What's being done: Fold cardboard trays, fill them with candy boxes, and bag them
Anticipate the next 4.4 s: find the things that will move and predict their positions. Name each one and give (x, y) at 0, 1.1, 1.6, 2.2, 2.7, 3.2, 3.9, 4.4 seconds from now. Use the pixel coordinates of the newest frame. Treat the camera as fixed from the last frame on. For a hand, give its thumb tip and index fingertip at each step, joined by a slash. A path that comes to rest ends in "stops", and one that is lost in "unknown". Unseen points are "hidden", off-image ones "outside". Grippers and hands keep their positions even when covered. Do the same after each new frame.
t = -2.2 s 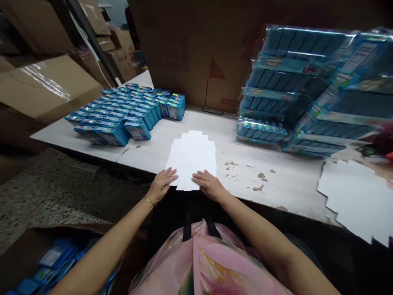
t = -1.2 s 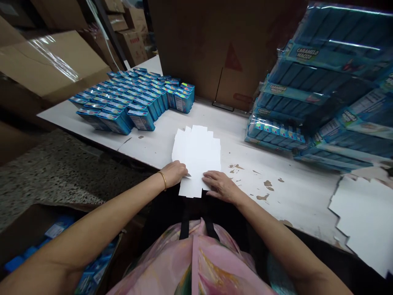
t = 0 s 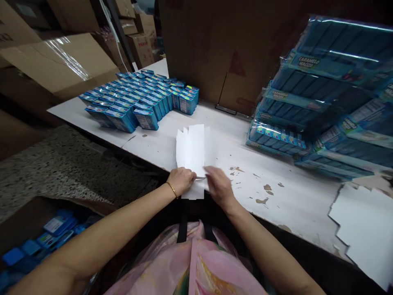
white and blue cardboard tray: (193, 157) (194, 157) (192, 152) (191, 152) (188, 150) (186, 151) (194, 154) (193, 160)
left hand: (196, 177)/(191, 179) (196, 178)/(194, 179) (189, 179)/(196, 175) (188, 171)/(191, 165) (183, 174)/(187, 165) unknown
right hand: (211, 175)/(207, 165) (204, 187)/(198, 178) (204, 178)/(198, 172) (199, 178)/(197, 174) (193, 178)/(192, 174) (194, 177)/(193, 174) (202, 166)/(198, 161) (209, 138)/(212, 136)

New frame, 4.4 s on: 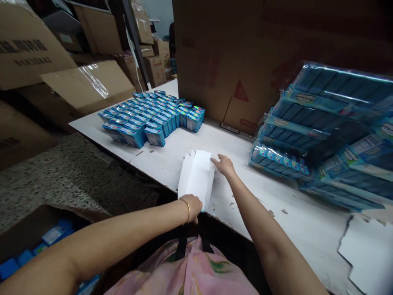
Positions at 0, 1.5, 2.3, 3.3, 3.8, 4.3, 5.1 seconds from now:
white and blue cardboard tray: (196, 179) (190, 203) (189, 205) (189, 206) (188, 206) (204, 173) (207, 172)
left hand: (197, 223)/(195, 213) (186, 175)/(194, 173) (192, 172)/(191, 169) (188, 177)/(190, 172) (184, 176)/(190, 170) (198, 196)/(202, 181) (198, 184)/(203, 174)
right hand: (213, 159)/(217, 155) (208, 175)/(203, 167) (202, 176)/(206, 166) (199, 168)/(199, 172) unknown

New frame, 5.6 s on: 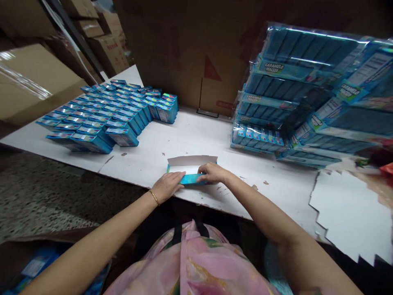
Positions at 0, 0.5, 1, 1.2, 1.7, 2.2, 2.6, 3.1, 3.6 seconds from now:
white and blue cardboard tray: (192, 170) (193, 170) (193, 171) (191, 173) (201, 176) (203, 176) (199, 177) (194, 181) (196, 182)
left hand: (183, 185)/(186, 173) (183, 185)/(186, 173) (187, 186)/(183, 186) (188, 188)/(181, 188) (187, 184)/(195, 171) (194, 183)/(192, 176) (190, 187)/(185, 188) (183, 169)/(185, 170) (186, 176)/(186, 175)
right hand: (197, 178)/(199, 176) (204, 175)/(205, 175) (200, 187)/(202, 181) (201, 186)/(203, 181) (212, 158)/(204, 157) (209, 189)/(207, 181) (210, 188)/(211, 186) (204, 168)/(201, 168) (219, 168)/(218, 165)

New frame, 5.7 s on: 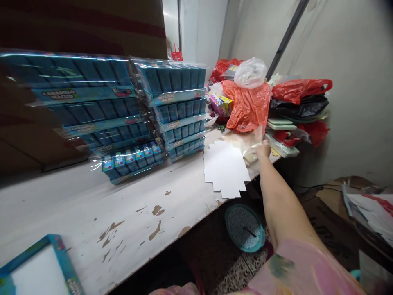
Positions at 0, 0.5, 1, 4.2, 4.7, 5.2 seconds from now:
bunch of four blue candy boxes: outside outside outside (50, 261) (25, 281) (8, 276)
stack of clear plastic bags: hidden (258, 143) (150, 221) (50, 281) stops

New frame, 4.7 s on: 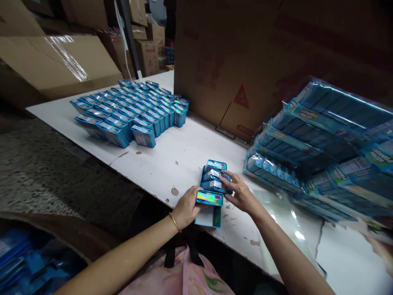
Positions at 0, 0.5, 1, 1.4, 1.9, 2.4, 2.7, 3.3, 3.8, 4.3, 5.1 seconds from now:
white and blue cardboard tray: (209, 210) (209, 210) (209, 210) (209, 210) (209, 210) (209, 210) (209, 210) (203, 199) (199, 193) (207, 190) (207, 190)
bunch of four blue candy boxes: (213, 182) (213, 173) (209, 171) stops
pair of blue candy boxes: (143, 134) (143, 134) (143, 134) (143, 134) (143, 134) (134, 139) (147, 153) (206, 208) (204, 196) stops
left hand: (203, 202)/(206, 188) (202, 192)/(204, 178) (196, 194)/(191, 171) (205, 169)/(199, 158) (137, 146)/(128, 140) (129, 153)/(122, 144) (138, 165)/(124, 147) (188, 206)/(192, 195) (189, 204)/(193, 192) (192, 181)/(191, 169) (213, 183)/(210, 166)
right hand: (225, 191)/(218, 175) (225, 182)/(217, 170) (209, 180)/(212, 158) (212, 168)/(217, 152) (164, 145)/(168, 129) (129, 143)/(127, 128) (140, 155)/(135, 134) (210, 228)/(210, 212) (204, 212)/(204, 186) (211, 193)/(214, 170) (284, 236)/(283, 236)

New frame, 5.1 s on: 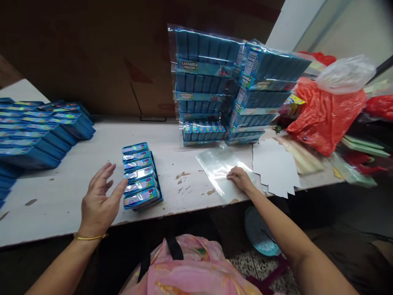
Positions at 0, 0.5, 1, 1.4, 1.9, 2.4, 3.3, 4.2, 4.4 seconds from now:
white and blue cardboard tray: (144, 182) (144, 182) (144, 182) (144, 182) (144, 182) (144, 182) (151, 191) (146, 218) (146, 211)
bunch of four blue candy boxes: (138, 162) (138, 162) (138, 162) (138, 162) (138, 162) (138, 162) (147, 173) (144, 196) (144, 191)
pair of blue candy boxes: (141, 193) (141, 193) (141, 193) (141, 193) (141, 193) (141, 193) (151, 205) (144, 241) (144, 234)
single clear plastic bag: (222, 171) (222, 171) (153, 157) (129, 167) (123, 163) (123, 155) (132, 141) (134, 157) (129, 156)
left hand: (129, 181)/(117, 167) (126, 201)/(125, 186) (138, 173)/(142, 175) (114, 183)/(118, 185) (101, 194)/(98, 179) (90, 163)/(89, 155) (125, 156)/(124, 154) (125, 183)/(119, 176) (121, 180)/(114, 169)
right hand: (228, 176)/(229, 176) (228, 172)/(229, 175) (149, 179)/(149, 158) (143, 181)/(148, 185) (133, 176)/(138, 177) (156, 154)/(159, 159) (147, 149)/(148, 151) (156, 169)/(157, 167) (156, 168)/(154, 167)

